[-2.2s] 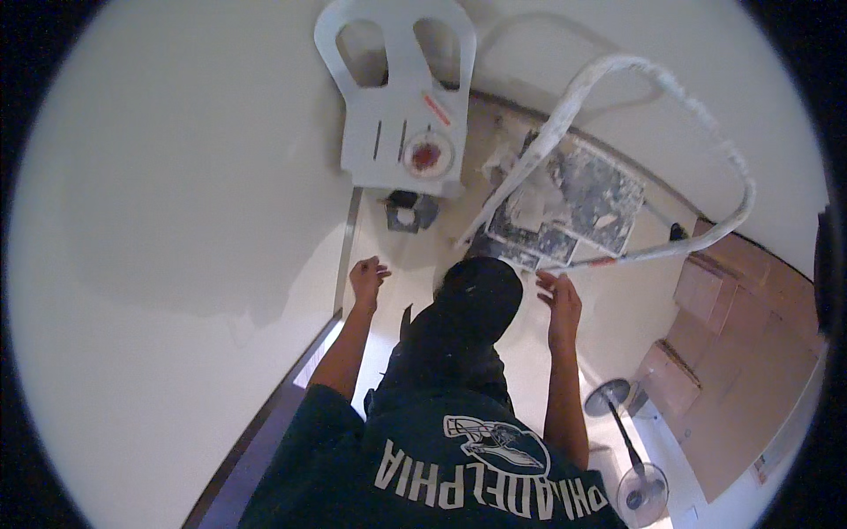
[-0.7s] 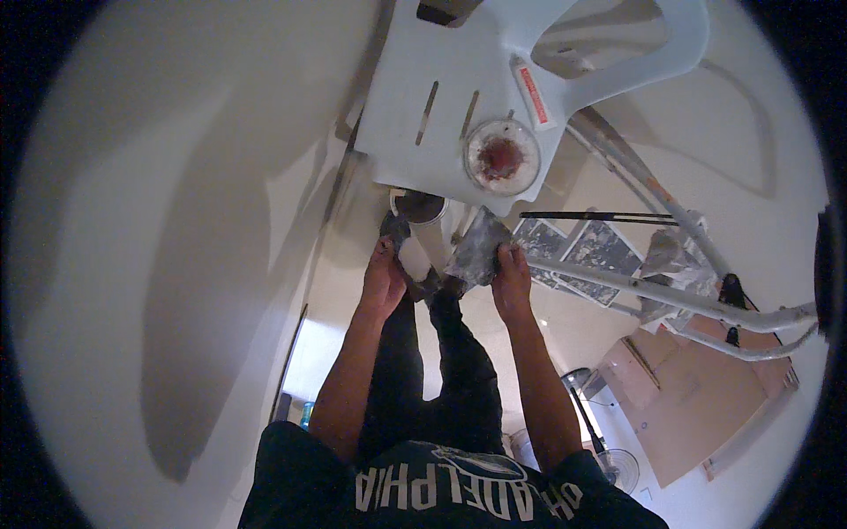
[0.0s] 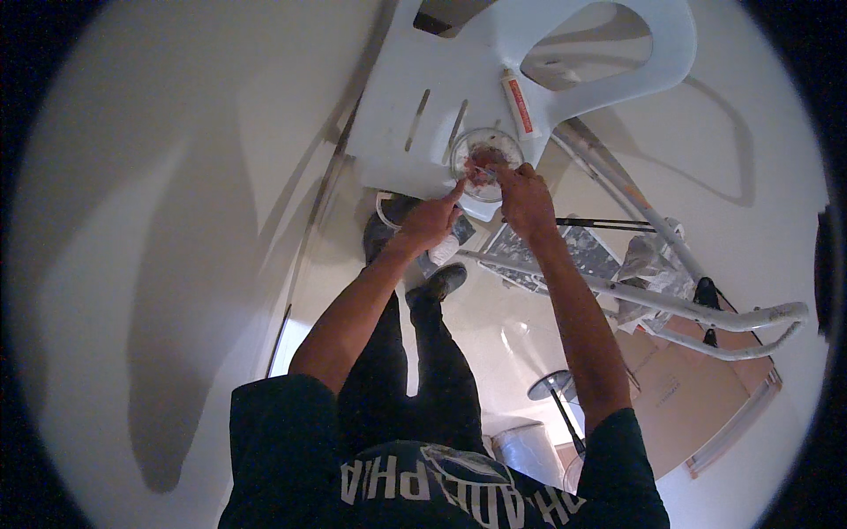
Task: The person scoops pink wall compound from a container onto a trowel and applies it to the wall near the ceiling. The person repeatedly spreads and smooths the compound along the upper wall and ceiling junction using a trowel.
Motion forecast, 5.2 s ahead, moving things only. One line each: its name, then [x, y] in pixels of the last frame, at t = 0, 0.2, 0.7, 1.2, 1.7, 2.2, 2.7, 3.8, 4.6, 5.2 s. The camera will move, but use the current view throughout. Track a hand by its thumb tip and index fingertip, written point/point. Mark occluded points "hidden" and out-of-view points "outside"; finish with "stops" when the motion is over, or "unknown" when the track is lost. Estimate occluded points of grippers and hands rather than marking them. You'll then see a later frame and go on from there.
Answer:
metal scraper blade with putty: [447, 243] [448, 246] [444, 245] [452, 220] [472, 204] [692, 408] [709, 412] [728, 526] [729, 498] [701, 428]
metal scraper blade: [492, 171] [490, 169] [486, 183] [533, 226] [617, 311] [710, 468] hidden hidden hidden outside
left hand: [461, 214]/[461, 183] [460, 217]/[461, 182] [459, 218]/[462, 181] [424, 186]/[437, 192] [400, 212]/[407, 175] unknown
right hand: [504, 186]/[491, 163] [506, 188]/[493, 165] [502, 200]/[492, 182] [536, 240]/[537, 217] [598, 299]/[624, 272] [710, 483]/[760, 419] unknown

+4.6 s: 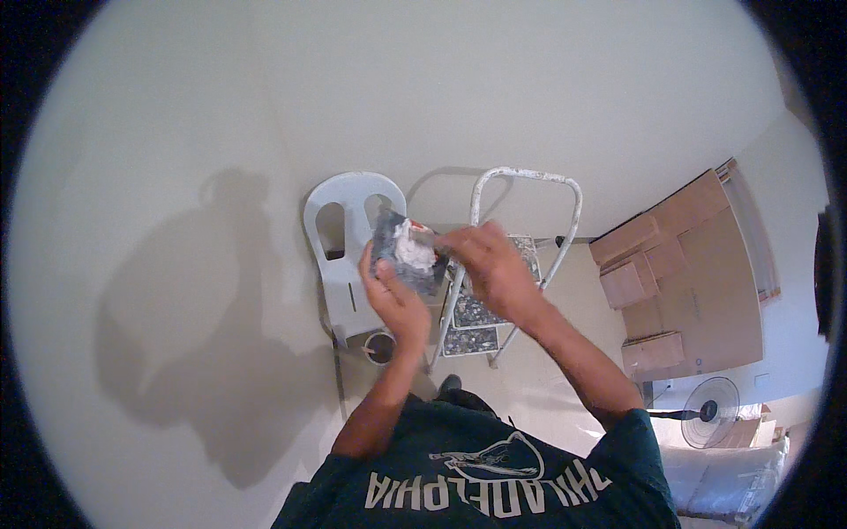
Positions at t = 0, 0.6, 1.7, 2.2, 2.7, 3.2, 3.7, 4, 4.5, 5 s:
metal scraper blade with putty: [406, 253] [439, 264] [472, 288] [448, 254] [431, 260] [436, 263] [431, 261] [435, 258] [419, 263] [416, 270]
metal scraper blade: [431, 241] [484, 277] [556, 331] [528, 276] [482, 262] [484, 258] [489, 262] [494, 256] [480, 249] [480, 288]
left hand: [374, 263]/[367, 244] [395, 245]/[405, 235] [445, 262]/[471, 257] [408, 256]/[425, 271] [398, 261]/[415, 287] [409, 267]/[419, 279] [401, 266]/[415, 273] [396, 266]/[413, 271] [386, 270]/[400, 277] [372, 250]/[398, 246]
right hand: [468, 259]/[447, 239] [508, 294]/[493, 270] [559, 345]/[587, 315] [542, 312]/[537, 273] [502, 304]/[484, 276] [505, 296]/[492, 268] [515, 296]/[508, 267] [514, 298]/[504, 269] [499, 290]/[487, 265] [492, 306]/[480, 273]

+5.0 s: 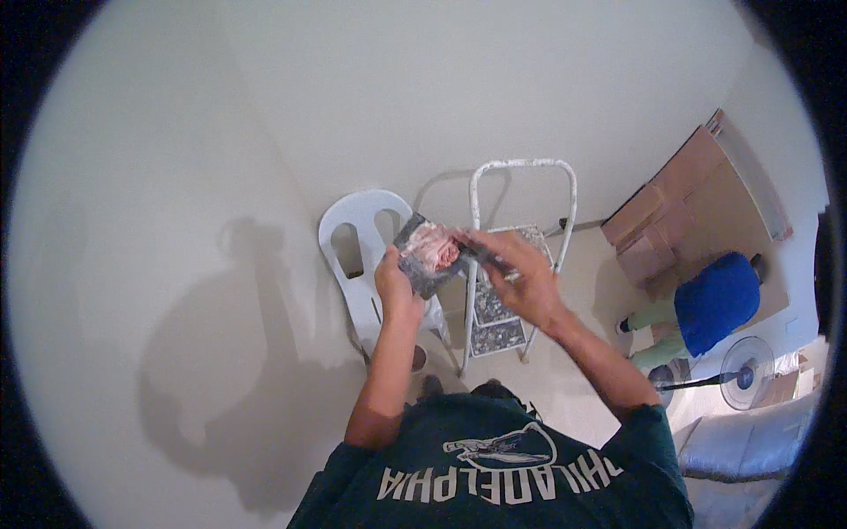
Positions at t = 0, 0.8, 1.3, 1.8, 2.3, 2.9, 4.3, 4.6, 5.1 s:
metal scraper blade with putty: [427, 254] [447, 237] [467, 279] [444, 269] [423, 265] [422, 247] [430, 243] [435, 240] [436, 258]
metal scraper blade: [478, 251] [486, 243] [516, 219] [477, 258] [448, 265] [441, 246] [464, 235] [458, 229] [478, 260]
left hand: [388, 243]/[409, 237] [425, 261]/[422, 228] [426, 283]/[439, 264] [396, 251]/[418, 242] [393, 265]/[416, 270] [391, 257]/[393, 239] [402, 250]/[399, 230] [406, 250]/[404, 233] [401, 249]/[417, 237]
right hand: [493, 267]/[473, 237] [493, 252]/[506, 221] [527, 232]/[546, 196] [495, 277]/[467, 254] [479, 289]/[459, 268] [476, 257]/[455, 236] [485, 257]/[464, 235] [486, 249]/[468, 220] [494, 270]/[468, 245]

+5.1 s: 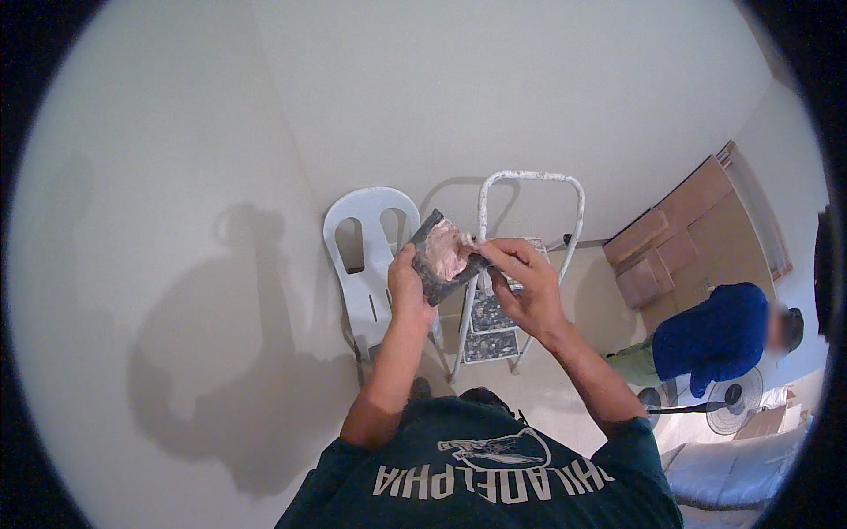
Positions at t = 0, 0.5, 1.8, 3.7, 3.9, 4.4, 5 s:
metal scraper blade with putty: [443, 257] [449, 247] [464, 222] [430, 244] [423, 242] [429, 240] [440, 239]
metal scraper blade: [487, 261] [495, 218] [489, 246] [469, 239] [472, 229] [469, 225] [459, 243]
left hand: [410, 244]/[427, 234] [410, 230]/[423, 224] [446, 229]/[443, 207] [403, 259]/[401, 247] [399, 255]/[399, 244] [403, 252]/[402, 240] [415, 251]/[417, 241]
right hand: [500, 272]/[480, 244] [501, 244]/[504, 219] [498, 251]/[510, 227] [492, 266]/[478, 240] [492, 259]/[478, 234] [486, 247]/[474, 226] [489, 258]/[473, 230]

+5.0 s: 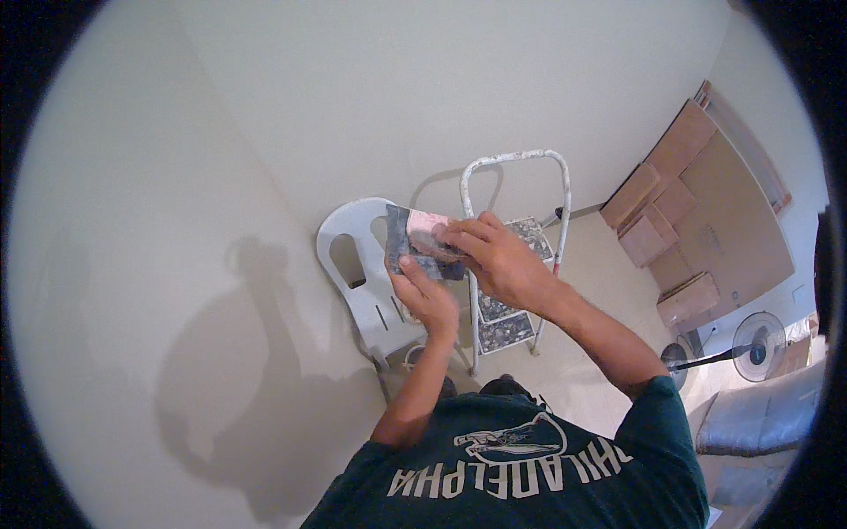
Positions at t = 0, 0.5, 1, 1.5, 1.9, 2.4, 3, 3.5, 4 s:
metal scraper blade with putty: [422, 243] [438, 251] [452, 255] [454, 257] [438, 258] [453, 256] [452, 246] [419, 233] [456, 231]
metal scraper blade: [437, 246] [484, 227] [493, 229] [478, 234] [494, 230] [495, 240] [494, 234] [496, 240] [486, 244]
left hand: [399, 260]/[401, 249] [396, 250]/[411, 240] [410, 247]/[420, 240] [418, 248]/[425, 237] [406, 253]/[410, 243] [420, 250]/[422, 240] [408, 241]/[413, 231] [386, 239]/[391, 229] [438, 253]/[433, 225]
right hand: [470, 254]/[448, 230] [504, 242]/[476, 213] [521, 251]/[481, 236] [484, 271]/[475, 229] [497, 251]/[494, 241] [494, 275]/[494, 232] [493, 264]/[497, 234] [515, 243]/[510, 241] [495, 245]/[508, 216]

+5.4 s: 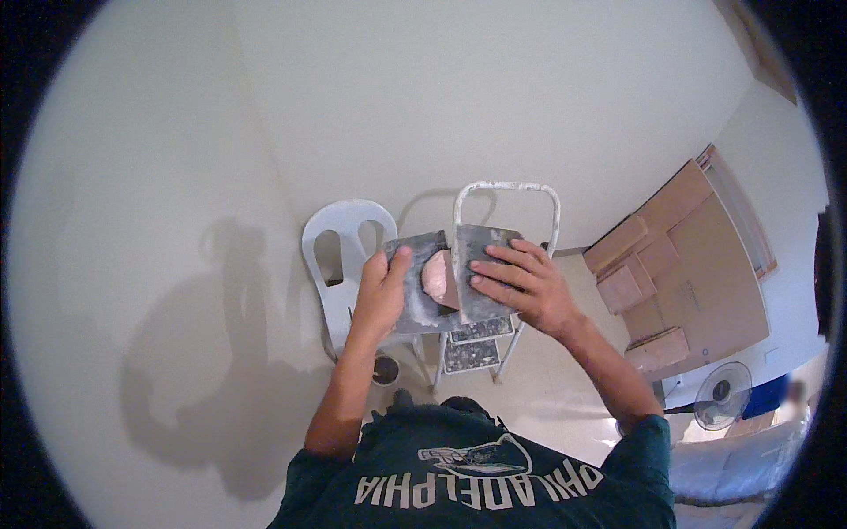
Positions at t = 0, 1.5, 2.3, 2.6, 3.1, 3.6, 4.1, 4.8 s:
metal scraper blade with putty: [422, 282] [390, 239] [430, 282] [429, 275] [414, 276] [433, 266] [434, 288] [420, 286]
metal scraper blade: [487, 271] [482, 263] [500, 226] [465, 285] [519, 239] [452, 291] [522, 257] [491, 280]
left hand: [406, 245]/[413, 260] [352, 251]/[364, 238] [393, 272]/[412, 269] [392, 260]/[413, 256] [373, 254]/[401, 248] [408, 293]/[428, 257] [407, 259]/[426, 259] [398, 247]/[413, 264]
right hand: [500, 302]/[471, 286] [491, 269]/[502, 242] [504, 244]/[523, 215] [467, 294]/[453, 266] [527, 251]/[525, 233] [458, 288]/[460, 257] [511, 280]/[517, 251] [501, 307]/[477, 294]

